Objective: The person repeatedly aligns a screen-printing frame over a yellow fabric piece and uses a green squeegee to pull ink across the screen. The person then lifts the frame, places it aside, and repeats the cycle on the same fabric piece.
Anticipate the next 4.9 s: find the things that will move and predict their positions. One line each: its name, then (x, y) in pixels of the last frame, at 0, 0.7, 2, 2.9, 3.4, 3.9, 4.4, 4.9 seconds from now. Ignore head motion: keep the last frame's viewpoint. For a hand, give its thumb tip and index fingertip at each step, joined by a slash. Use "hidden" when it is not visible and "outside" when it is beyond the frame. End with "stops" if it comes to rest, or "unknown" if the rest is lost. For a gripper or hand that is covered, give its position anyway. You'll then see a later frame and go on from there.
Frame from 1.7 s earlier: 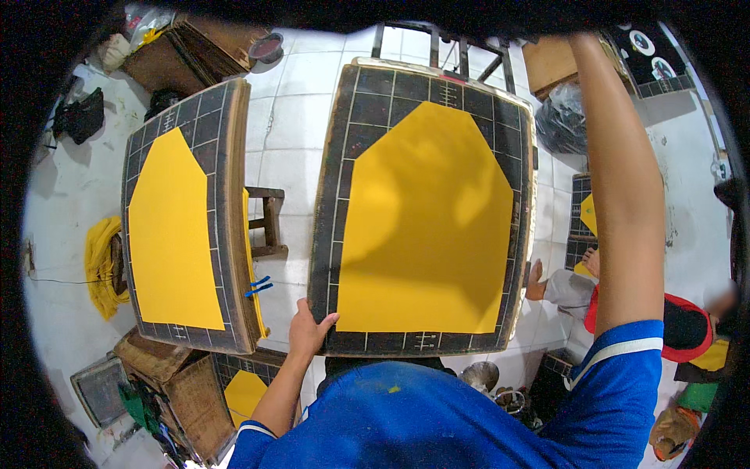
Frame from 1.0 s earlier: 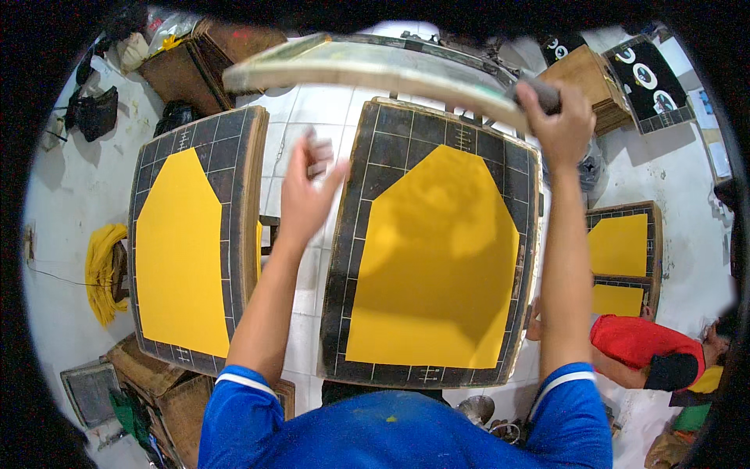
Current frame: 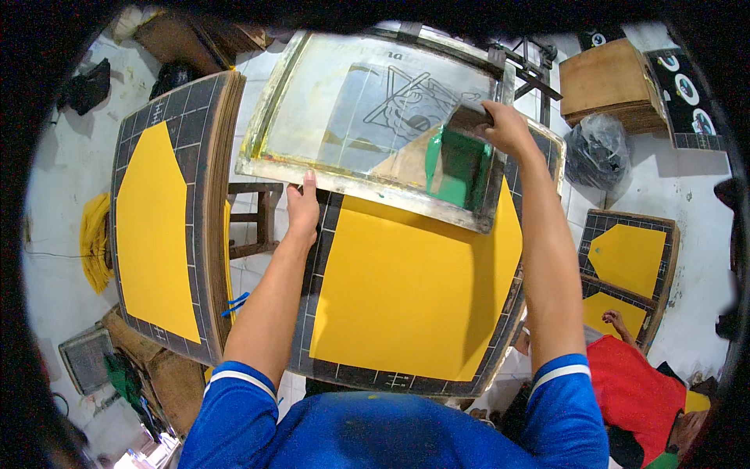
screen-printing frame: (377, 120) (382, 116) (438, 15) outside outside (565, 50) (548, 33) (531, 18)
squeegee with green ink: (469, 120) (456, 186) (606, 52) (629, 18) (622, 16) hidden hidden hidden
gridded board with yellow fabric: (158, 229) (158, 229) (158, 229) (152, 247) (247, 279) (295, 257) (413, 275) (417, 267)
left hand: (309, 171)/(305, 179) (311, 170)/(310, 182) (298, 83)/(284, 55) (219, 316)/(211, 305) (292, 329)/(285, 308) (216, 362)/(220, 371) (303, 350)/(279, 333) (312, 347)/(287, 333)
right hand: (482, 133)/(479, 118) (472, 192)/(469, 179) (583, 39)/(621, 43) (611, 3)/(629, 7) outside/(616, 11) (587, 9)/(612, 9) outside/(621, 16) unknown

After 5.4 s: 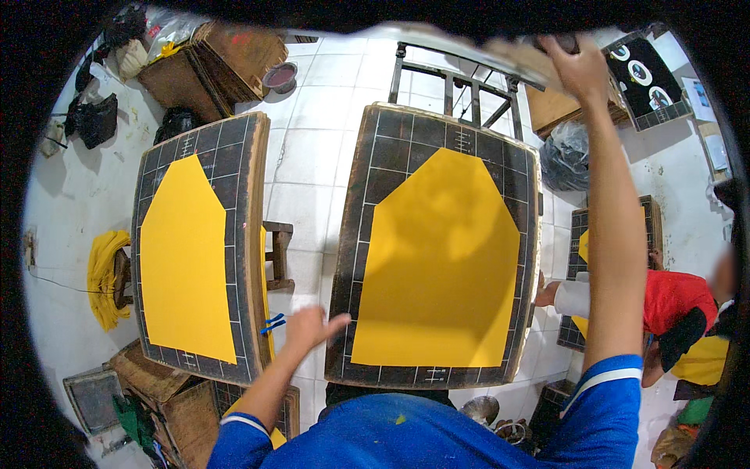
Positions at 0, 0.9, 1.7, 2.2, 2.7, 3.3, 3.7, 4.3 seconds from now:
screen-printing frame: (486, 49) (392, 151) (389, 152) (394, 147) (396, 150) hidden hidden (479, 39)
squeegee with green ink: (562, 43) (460, 161) (463, 149) (467, 190) (459, 180) hidden hidden (569, 24)
left hand: (350, 315)/(322, 314) (345, 201)/(336, 212) (343, 200)/(338, 209) (342, 197)/(340, 203) (336, 198)/(336, 206) (314, 139)/(314, 119) (255, 327)/(239, 303) (253, 323)/(249, 294)
right hand: (549, 43)/(568, 45) (471, 170)/(468, 156) (476, 162)/(471, 150) (479, 196)/(474, 182) (475, 191)/(467, 177) (539, 32)/(566, 55) (553, 4)/(570, 16) (554, 20)/(540, 1)

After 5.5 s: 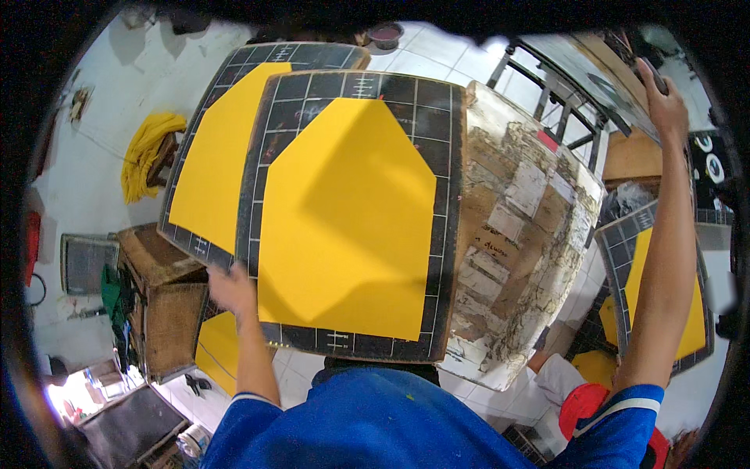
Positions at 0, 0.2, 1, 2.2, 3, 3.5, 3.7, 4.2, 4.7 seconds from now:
screen-printing frame: (604, 73) (608, 91) hidden (638, 100) (475, 125) (473, 129) (473, 130) (474, 130) (476, 125)
squeegee with green ink: (656, 80) (657, 83) hidden hidden (529, 181) (539, 153) (540, 153) (538, 157) (528, 191)
gridded board with yellow fabric: (349, 213) (350, 217) (473, 256) (479, 249) (467, 257) stops
left hand: (248, 264)/(233, 261) (234, 295)/(232, 308) (350, 309)/(329, 291) (360, 302)/(332, 286) (413, 141)/(401, 154) (417, 148)/(405, 160) (417, 149)/(406, 159) (419, 149)/(407, 158) (415, 147)/(410, 153)
right hand: (641, 64)/(656, 77) (640, 67)/(652, 71) (639, 54)/(655, 76) (653, 52)/(669, 81) (537, 195)/(539, 181) (545, 162)/(545, 148) (548, 167)/(548, 154) (548, 171)/(547, 159) (538, 202)/(539, 187)

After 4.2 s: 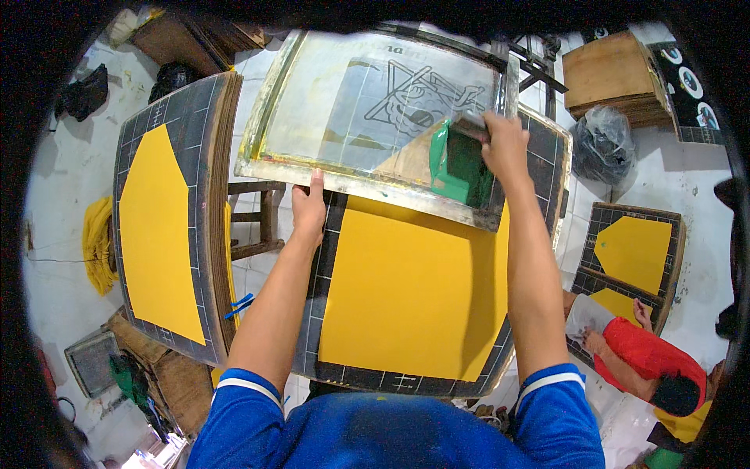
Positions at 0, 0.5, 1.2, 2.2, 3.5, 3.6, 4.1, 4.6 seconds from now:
screen-printing frame: (381, 117) (379, 112) (365, 103) outside hidden hidden hidden hidden
squeegee with green ink: (471, 127) (465, 178) (483, 177) hidden hidden hidden hidden hidden
gridded board with yellow fabric: (161, 232) (161, 232) (161, 232) (160, 242) (389, 248) (403, 252) (429, 257) (429, 247)
left hand: (318, 170)/(314, 179) (309, 173)/(313, 175) (293, 159)/(302, 159) (221, 299)/(220, 283) (269, 341)/(263, 350) (289, 344)/(269, 341) (314, 361)/(294, 343) (316, 354)/(291, 342)
right hand: (489, 141)/(484, 125) (482, 189)/(479, 169) (493, 199)/(500, 174) unknown

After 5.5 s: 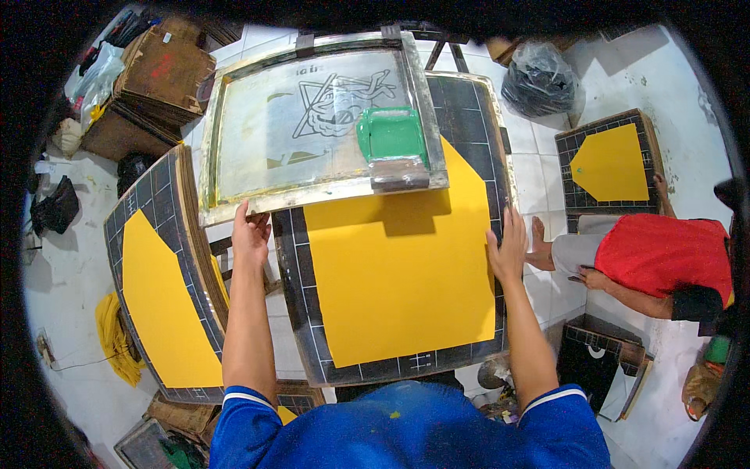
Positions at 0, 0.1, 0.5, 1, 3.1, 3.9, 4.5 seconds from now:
screen-printing frame: (319, 123) (319, 125) (323, 123) (310, 123) hidden (280, 112) (314, 135)
squeegee with green ink: (398, 174) (398, 174) (398, 174) (398, 174) hidden (407, 117) (395, 145)
gridded board with yellow fabric: (398, 246) (400, 247) (396, 245) (398, 239) (400, 228) (387, 239) (387, 239)
left hand: (243, 200)/(254, 207) (244, 201)/(254, 210) (241, 199)/(254, 208) (239, 201)/(250, 209) (329, 356)/(299, 346) (209, 174)/(220, 176) (268, 203)/(273, 214)
right hand: (488, 229)/(509, 206) (492, 249)/(511, 228) (492, 253)/(512, 233) (416, 206)/(435, 168) unknown

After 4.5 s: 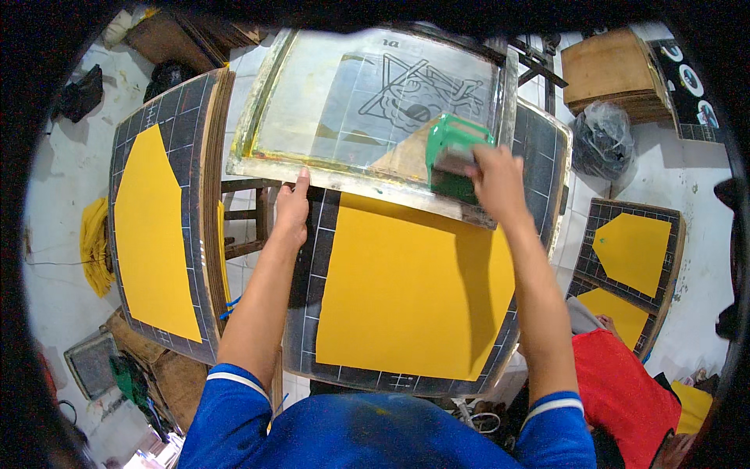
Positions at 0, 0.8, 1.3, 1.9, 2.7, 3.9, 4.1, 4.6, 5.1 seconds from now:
screen-printing frame: (377, 114) (377, 112) (378, 115) (376, 117) outside outside (546, 7) hidden hidden
squeegee with green ink: (459, 161) (455, 178) (455, 186) (471, 115) hidden hidden hidden hidden hidden
gridded board with yellow fabric: (155, 230) (155, 230) (155, 230) (155, 230) (155, 230) (252, 259) (282, 245) (375, 239) (423, 251)
left hand: (302, 169)/(302, 180) (304, 169)/(306, 178) (304, 171)/(306, 179) (295, 174)/(299, 176) (255, 125)/(255, 86) (313, 318)/(304, 292) (201, 350)/(199, 356) (257, 341)/(250, 344) (309, 355)/(285, 339)
right hand: (474, 167)/(474, 150) (478, 178)/(472, 161) (474, 196)/(469, 176) (481, 129)/(480, 111) unknown

